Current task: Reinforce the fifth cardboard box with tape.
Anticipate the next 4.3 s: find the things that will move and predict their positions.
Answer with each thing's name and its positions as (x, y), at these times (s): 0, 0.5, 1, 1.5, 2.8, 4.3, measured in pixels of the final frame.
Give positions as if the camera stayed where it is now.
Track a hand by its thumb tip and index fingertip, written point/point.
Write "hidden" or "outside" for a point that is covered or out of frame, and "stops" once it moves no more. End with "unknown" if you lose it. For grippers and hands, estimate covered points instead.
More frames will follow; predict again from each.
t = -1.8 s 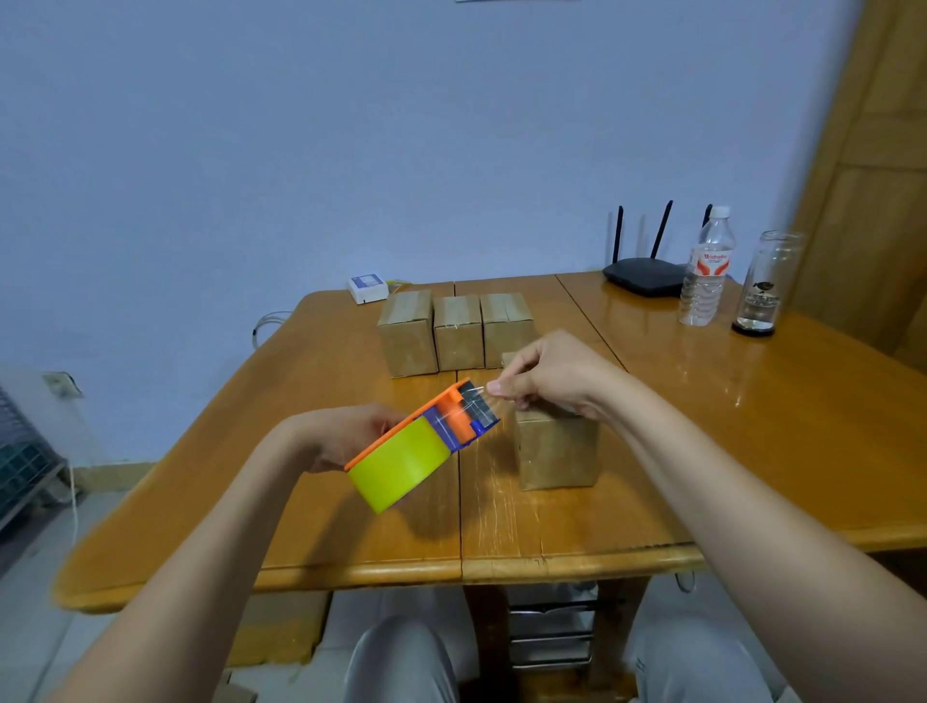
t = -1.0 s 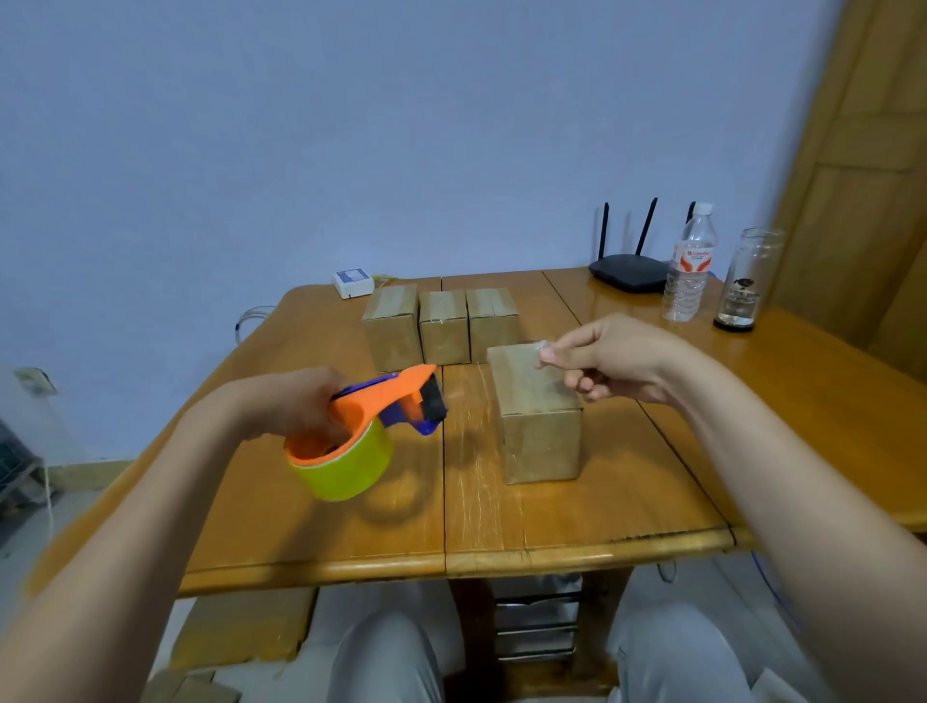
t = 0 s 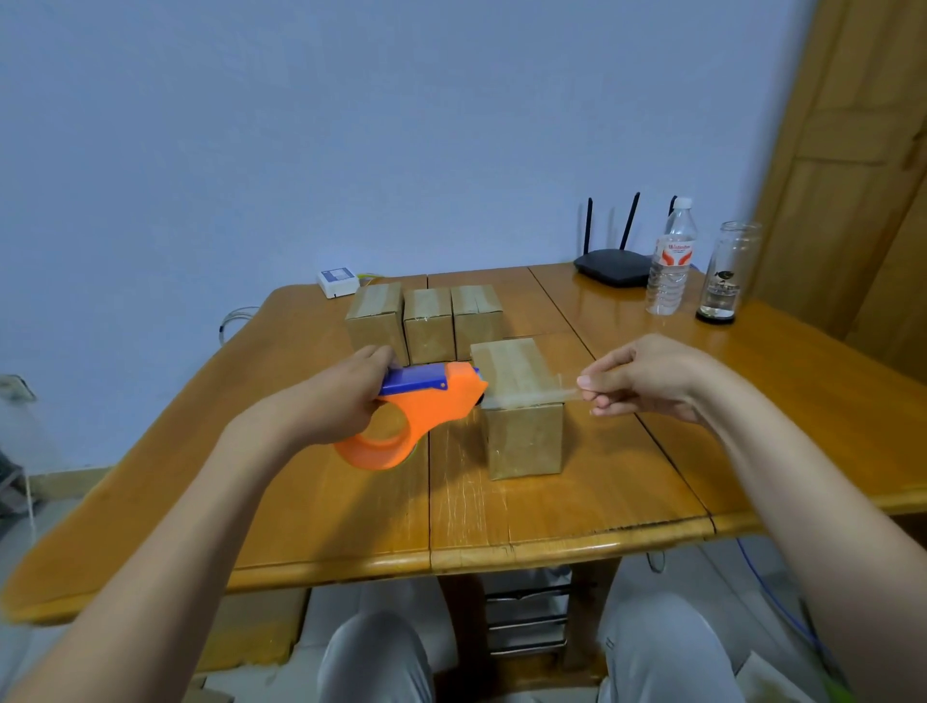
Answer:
orange tape dispenser with yellow-green roll: (408, 412) (420, 416) (421, 428) (423, 427) (393, 429) (377, 443)
left hand: (372, 392)/(398, 382) (378, 400)/(410, 385) (392, 430)/(415, 406) (391, 425)/(417, 400) (355, 419)/(387, 398) (349, 428)/(352, 431)
right hand: (580, 392)/(581, 388) (583, 399)/(583, 403) (569, 420)/(570, 428) (577, 370)/(578, 373) (493, 385)/(493, 354) (489, 385)/(489, 354)

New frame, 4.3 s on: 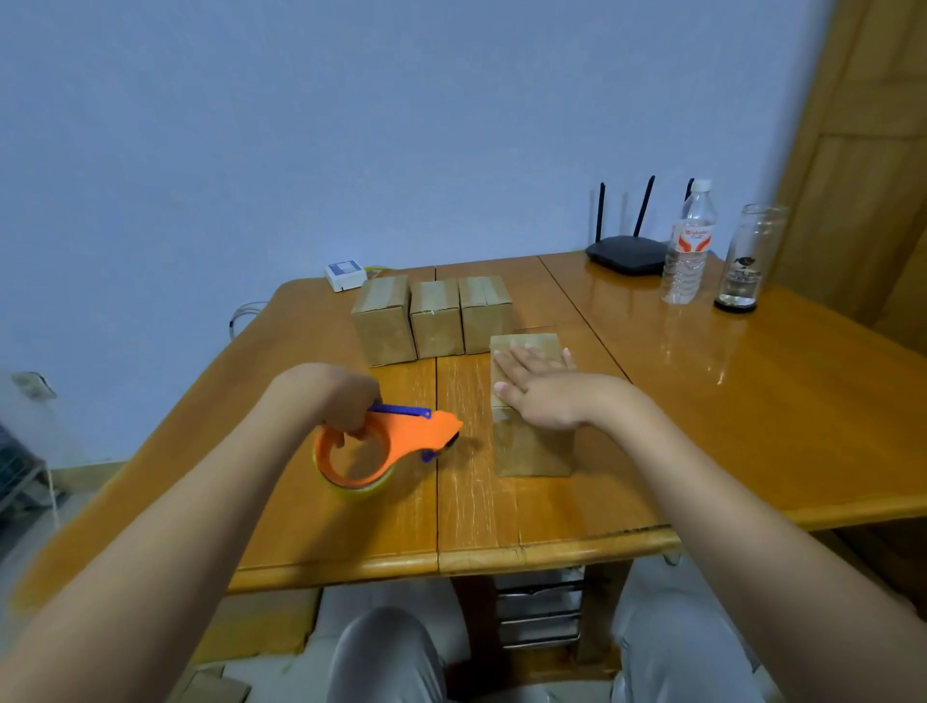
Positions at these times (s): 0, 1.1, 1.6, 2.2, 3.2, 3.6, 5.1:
left hand: (354, 426)/(358, 429) (468, 380)/(484, 397) (483, 407)/(502, 436) (507, 422)/(519, 379) (519, 419)/(513, 383) (521, 419)/(513, 386) (536, 390)/(515, 403)
right hand: (498, 381)/(498, 349) (594, 400)/(565, 397) (589, 440)/(566, 434) (583, 416)/(553, 378) (586, 410)/(563, 383) (578, 410)/(565, 383) (553, 390)/(569, 399)

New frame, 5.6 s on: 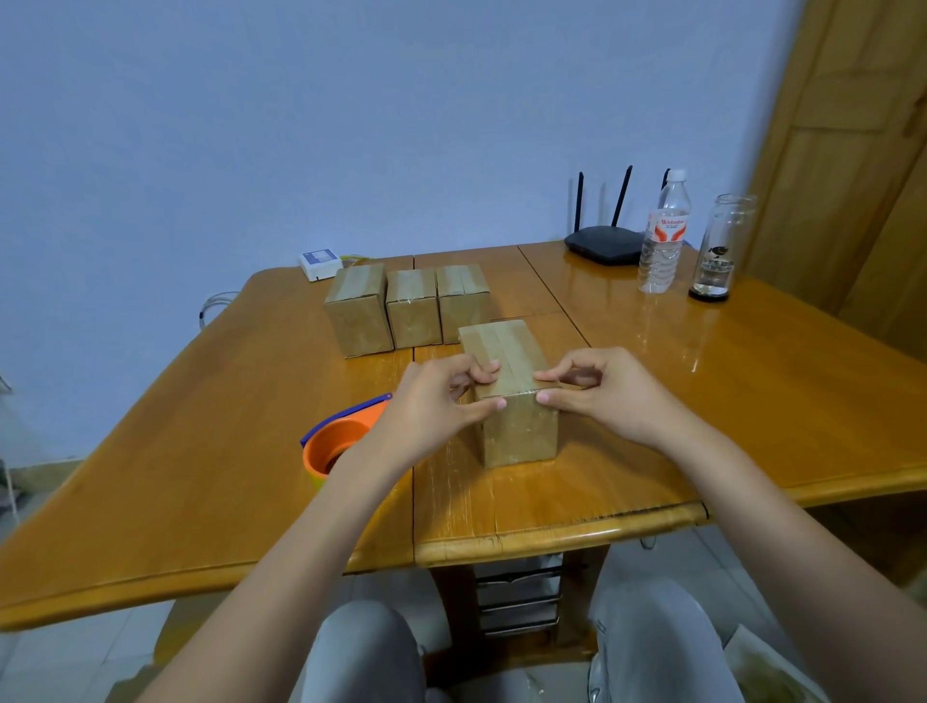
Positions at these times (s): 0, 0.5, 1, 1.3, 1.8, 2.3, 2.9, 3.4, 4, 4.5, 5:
taped brown cardboard box: (511, 391) (512, 393) (512, 392) (510, 392) (511, 393) (514, 392) (505, 386) (502, 366) (537, 394) (524, 367) (575, 357)
left hand: (502, 403)/(488, 384) (497, 404)/(489, 381) (521, 407)/(490, 379) (502, 398)/(491, 377) (499, 385)/(496, 374) (508, 376)/(496, 366) (479, 378)/(456, 355) (459, 355)/(465, 365) (540, 413)/(462, 328) (495, 321)/(484, 323) (558, 327)/(541, 318)
right hand: (535, 398)/(536, 383) (547, 396)/(551, 396) (525, 404)/(542, 391) (544, 395)/(541, 395) (533, 387)/(537, 390) (518, 370)/(532, 380) (526, 368)/(522, 371) (527, 357)/(525, 319) (540, 306)/(542, 276) (544, 352)/(549, 306) (573, 339)/(566, 323)

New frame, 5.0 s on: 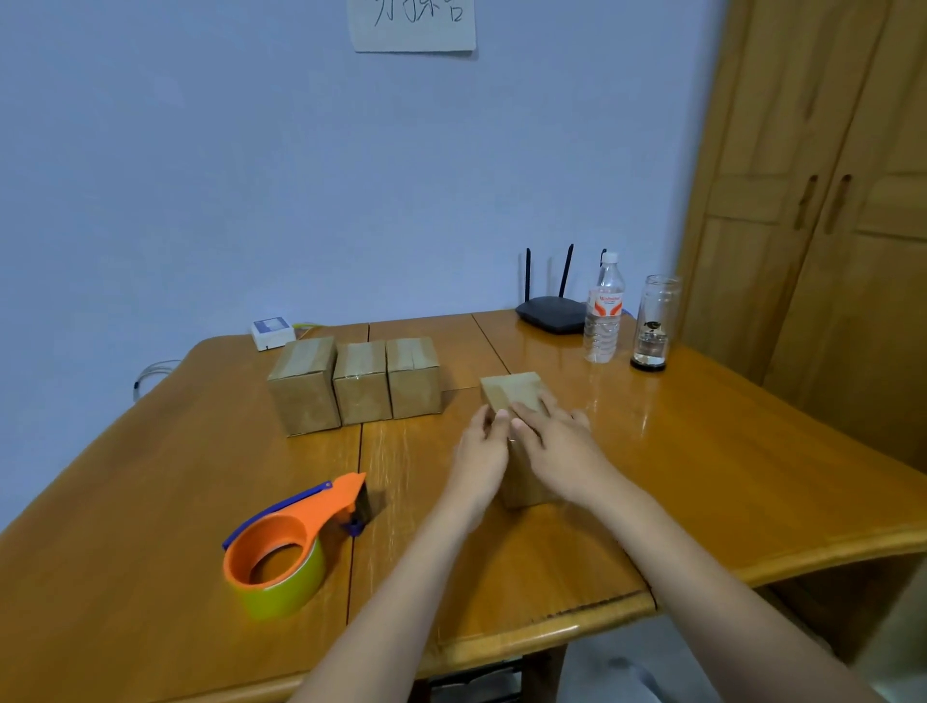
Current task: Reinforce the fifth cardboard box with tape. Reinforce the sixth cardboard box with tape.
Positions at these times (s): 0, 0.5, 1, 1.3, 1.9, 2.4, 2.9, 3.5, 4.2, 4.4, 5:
taped brown cardboard box: (521, 435) (542, 407) (538, 357) stops
taped brown cardboard box: (414, 377) (414, 377) (414, 377) (414, 377) (414, 377) (414, 372) (439, 366) (472, 478) (467, 501) (459, 504) (461, 506)
left hand: (502, 407)/(487, 396) (535, 401)/(523, 372) (526, 378)/(519, 334) (532, 377)/(523, 334) (394, 357)/(383, 327) (378, 379)/(373, 354) (376, 376)/(374, 355) (434, 412)/(440, 402) (445, 440)/(441, 424) (458, 453)/(452, 425) (357, 454)/(372, 399)
right hand: (517, 419)/(512, 400) (549, 425)/(529, 367) (538, 362)/(529, 327) (535, 370)/(527, 329) (433, 363)/(438, 331) (389, 383)/(391, 352) (413, 377)/(419, 346) (439, 500)/(438, 435) (452, 535)/(474, 440) (472, 528)/(470, 443) (403, 425)/(429, 398)

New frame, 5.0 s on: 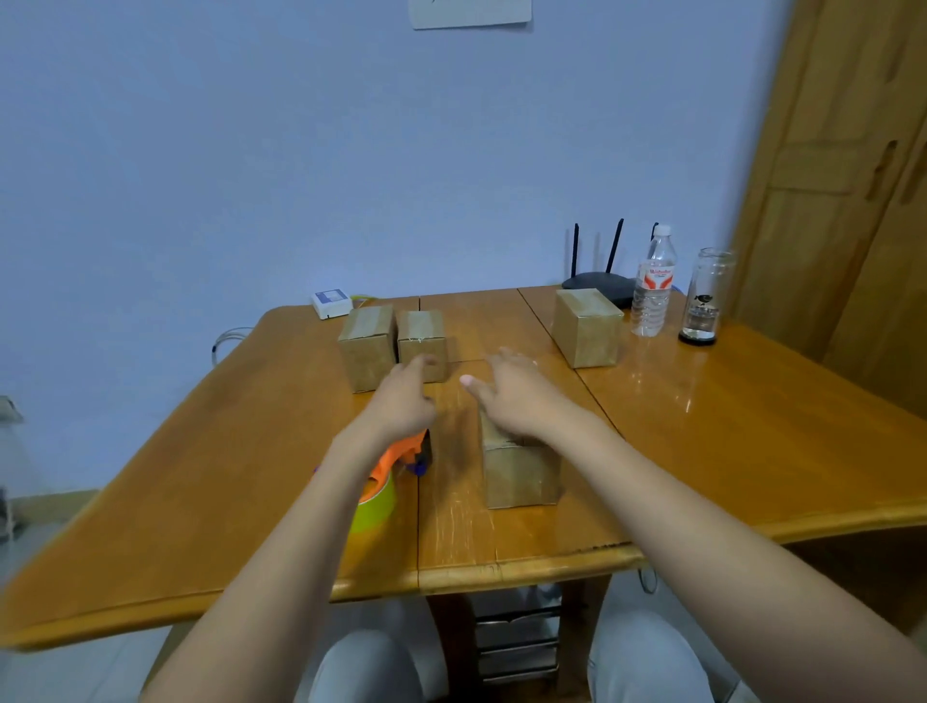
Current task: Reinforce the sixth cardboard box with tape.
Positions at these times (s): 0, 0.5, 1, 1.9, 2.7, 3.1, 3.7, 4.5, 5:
orange tape dispenser with yellow-green roll: (382, 478) (373, 471) (387, 439) (335, 448) (353, 428) (388, 423) (418, 440) (427, 459) (429, 458)
left hand: (421, 404)/(433, 357) (378, 475)/(372, 460) (390, 460)/(393, 454) (335, 481)/(350, 473) (346, 435)/(352, 437) (364, 419)/(389, 401) (374, 423)/(408, 399) (391, 461)/(419, 427) (391, 460)/(419, 429)
right hand: (464, 378)/(485, 358) (468, 393)/(479, 370) (439, 408)/(453, 401) (499, 378)/(511, 382) (542, 413)/(527, 407) (562, 412)/(558, 402) (584, 430)/(581, 428) (572, 453)/(572, 454) (535, 385)/(527, 361)

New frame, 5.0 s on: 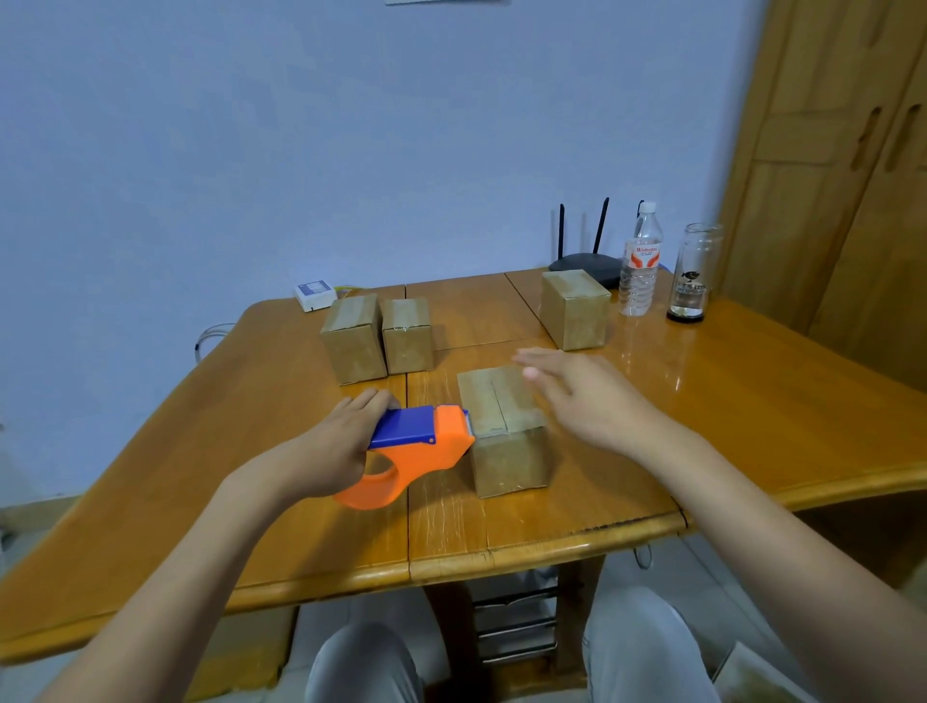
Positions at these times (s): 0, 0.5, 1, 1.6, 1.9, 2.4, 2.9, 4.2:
orange tape dispenser with yellow-green roll: (407, 451) (398, 447) (378, 455) (416, 430) (427, 427) (411, 422) (358, 428) (336, 470)
left hand: (379, 453)/(406, 420) (373, 456)/(399, 419) (344, 436)/(392, 412) (421, 383)/(438, 372) (435, 374)/(445, 365) (406, 370)/(405, 379) (365, 379)/(372, 383) (475, 422)/(467, 418)
right hand: (522, 369)/(514, 346) (473, 472)/(479, 393) (471, 473)/(474, 391) (470, 474)/(476, 392) (470, 474)/(476, 393) (471, 469)/(475, 390) (474, 470)/(478, 392) (539, 419)/(534, 420)

